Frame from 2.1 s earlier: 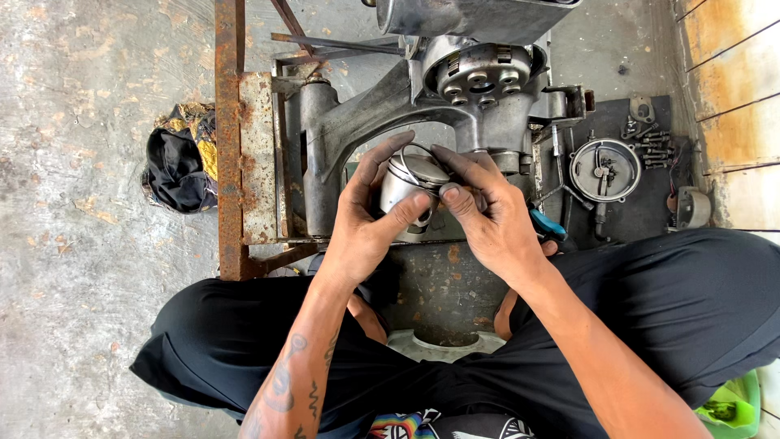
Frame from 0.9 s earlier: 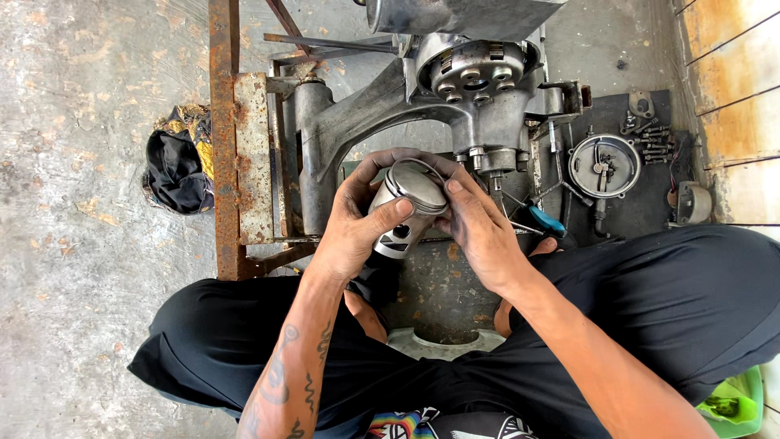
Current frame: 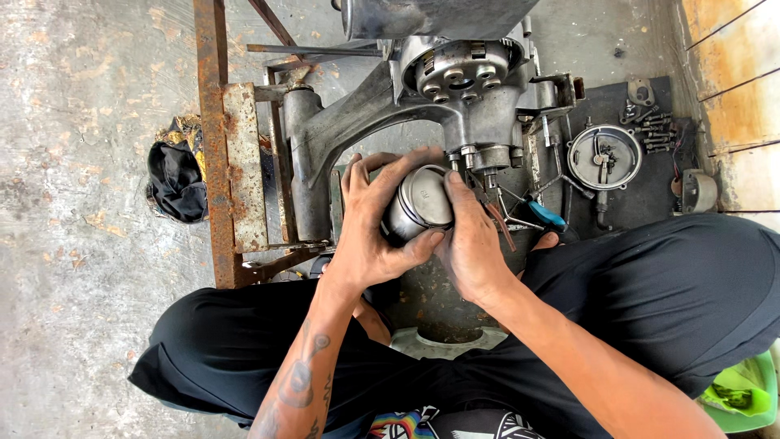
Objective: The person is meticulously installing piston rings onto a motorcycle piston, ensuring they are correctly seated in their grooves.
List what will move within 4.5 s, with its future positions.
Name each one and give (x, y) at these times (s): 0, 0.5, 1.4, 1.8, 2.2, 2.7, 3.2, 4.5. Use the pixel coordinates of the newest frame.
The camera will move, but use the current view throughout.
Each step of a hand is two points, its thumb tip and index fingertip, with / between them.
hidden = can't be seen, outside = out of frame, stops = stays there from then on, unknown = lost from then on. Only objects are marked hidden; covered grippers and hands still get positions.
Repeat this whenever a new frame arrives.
silver motorcycle piston: (418, 205) (426, 207) (410, 231) (408, 231) (396, 212) (382, 210) (394, 218) (364, 188)
thin metal piston ring: (429, 195) (429, 201) (410, 229) (409, 229) (395, 207) (382, 208) (395, 216) (366, 185)
left hand: (449, 244)/(427, 152) (393, 214)/(407, 157) (370, 243)/(404, 188) (365, 241)/(401, 191) (346, 217)/(386, 172) (348, 187)/(383, 147) (350, 204)/(389, 174) (333, 178)/(346, 153)
right hand: (454, 166)/(426, 171) (452, 188)/(430, 159) (442, 199)/(418, 202) (441, 202)/(420, 204) (434, 178)/(406, 171) (404, 190)/(381, 161) (430, 210)/(400, 167) (370, 211)/(369, 160)

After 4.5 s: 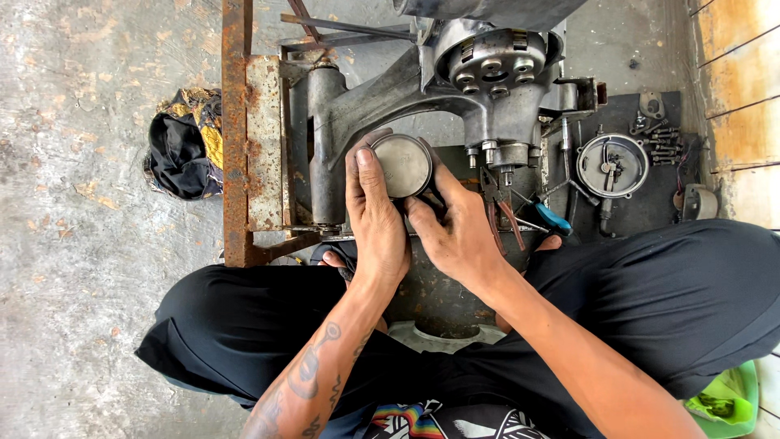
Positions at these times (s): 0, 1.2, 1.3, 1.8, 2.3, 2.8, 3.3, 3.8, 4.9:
silver motorcycle piston: (401, 168) (415, 185) (417, 187) (419, 191) (418, 190) (414, 184) (418, 190) (445, 210) (453, 253)
thin metal piston ring: (403, 166) (421, 166) (423, 169) (429, 179) (434, 159) (425, 165) (437, 166) (464, 205) (467, 251)
left hand: (372, 156)/(384, 132) (436, 190)/(423, 149) (440, 191)/(422, 151) (438, 202)/(434, 162) (429, 191)/(431, 151) (443, 203)/(428, 146) (446, 208)/(428, 150) (465, 248)/(447, 180) (469, 291)/(462, 166)
right hand: (407, 192)/(407, 141) (451, 174)/(446, 164) (451, 177)/(450, 170) (452, 201)/(461, 196) (462, 182)/(462, 175) (455, 188)/(458, 183) (460, 204)/(458, 190) (457, 186)/(435, 147) (456, 201)/(449, 209)

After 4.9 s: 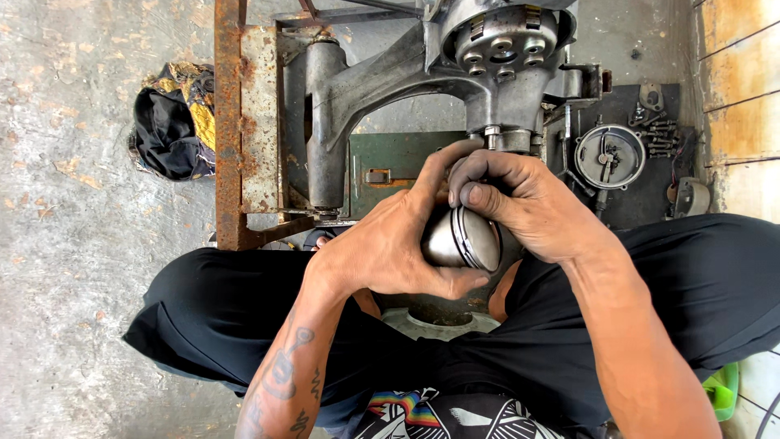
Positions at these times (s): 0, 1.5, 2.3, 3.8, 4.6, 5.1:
silver motorcycle piston: (461, 239) (452, 170) (441, 177) (439, 164) (437, 144) (415, 143)
thin metal piston ring: (475, 238) (466, 165) (467, 179) (472, 158) (468, 166) (450, 170)
left hand: (478, 278)/(474, 149) (460, 210)/(447, 113) (434, 176)/(455, 132) (456, 191)/(445, 117) (431, 167)/(410, 96) (435, 180)/(367, 83)
right hand: (465, 186)/(456, 194) (447, 203)/(450, 122) (488, 146)/(480, 139) (471, 207)/(460, 119) (431, 203)/(488, 126) (439, 187)/(466, 142)

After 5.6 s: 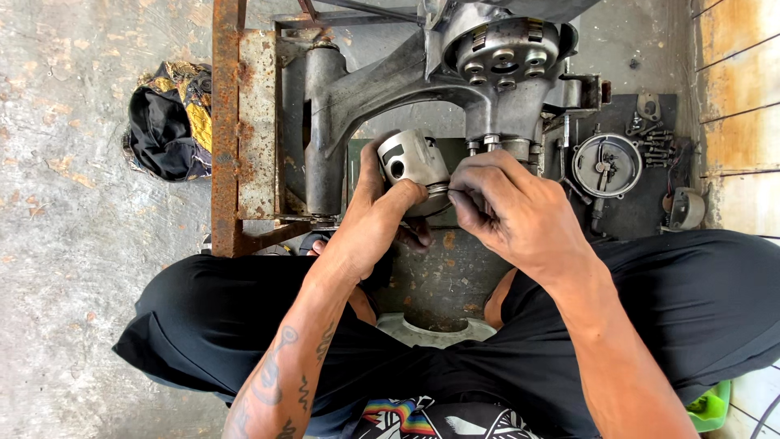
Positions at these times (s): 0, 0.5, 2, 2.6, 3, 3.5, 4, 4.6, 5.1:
silver motorcycle piston: (413, 167) (404, 159) (431, 194) (425, 183) (433, 191) (427, 186) (439, 184) (451, 177) (451, 177)
thin metal piston ring: (430, 200) (427, 188) (441, 161) (432, 157) (440, 160) (432, 160) (441, 155) (456, 153) (455, 155)
left hand: (418, 187)/(401, 138) (422, 175)/(393, 153) (426, 173)/(438, 155) (432, 172)/(434, 135) (426, 173)/(446, 136) (436, 177)/(435, 126) (434, 173)/(436, 123) (452, 176)/(438, 117) (453, 183)/(441, 116)
right hand: (457, 189)/(459, 181) (445, 190)/(443, 173) (465, 193)/(475, 165) (459, 183)/(468, 168) (457, 186)/(475, 170) (453, 189)/(468, 173) (458, 182)/(470, 133) (472, 179)/(469, 121) (462, 185)/(468, 124)

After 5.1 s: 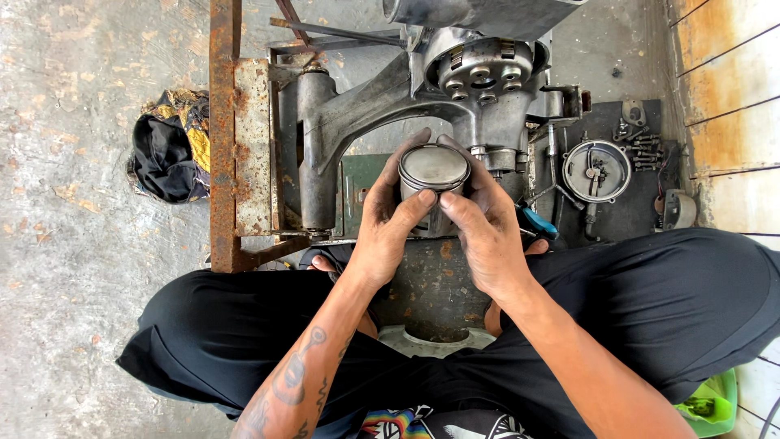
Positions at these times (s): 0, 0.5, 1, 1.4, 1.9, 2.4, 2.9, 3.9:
silver motorcycle piston: (433, 188) (433, 187) (427, 194) (428, 193) (424, 193) (419, 190) (417, 189) (430, 193)
left hand: (433, 193)/(420, 131) (438, 193)/(423, 132) (423, 178)/(424, 141) (424, 181)/(421, 139) (428, 187)/(422, 143) (422, 175)/(419, 138) (422, 176)/(409, 124) (401, 161)/(421, 136)
right hand: (442, 194)/(447, 137) (444, 203)/(449, 145) (443, 177)/(432, 146) (440, 181)/(431, 145) (440, 190)/(434, 150) (438, 182)/(444, 141) (440, 183)/(451, 174) (439, 182)/(433, 133)

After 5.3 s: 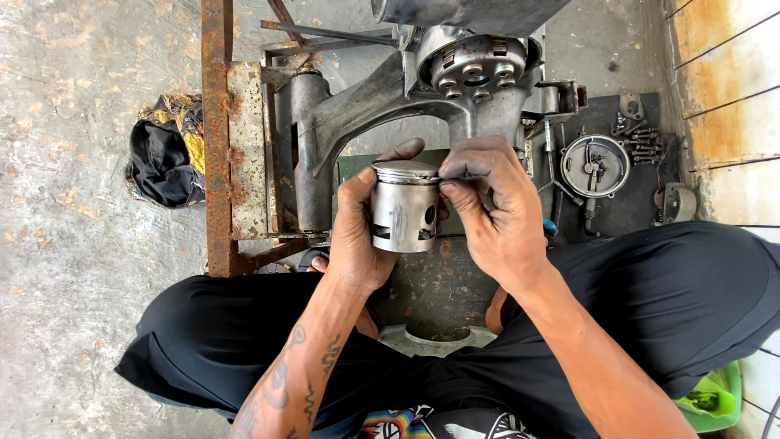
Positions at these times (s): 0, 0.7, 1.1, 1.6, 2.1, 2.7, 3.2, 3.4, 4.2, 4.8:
silver motorcycle piston: (405, 206) (403, 205) (412, 199) (416, 205) (405, 201) (407, 208) (406, 215) (405, 212) (413, 180) (409, 181)
thin metal piston ring: (408, 173) (405, 172) (414, 170) (425, 174) (410, 162) (438, 158) (422, 184) (422, 183) (426, 161) (421, 169)
left hand: (371, 171)/(413, 140) (381, 177)/(403, 136) (392, 181)/(401, 134) (403, 190)/(413, 138) (381, 180)/(395, 129) (379, 173)/(420, 157) (387, 178)/(408, 170) (387, 178)/(404, 172) (404, 179)/(405, 145) (408, 191)/(405, 144)
right hand: (446, 175)/(446, 168) (431, 187)/(441, 167) (435, 191)/(419, 143) (441, 198)/(424, 153) (442, 180)/(415, 138) (440, 199)/(434, 161) (442, 212)/(427, 157) (440, 213)/(425, 161) (434, 198)/(443, 141) (424, 213)/(447, 140)

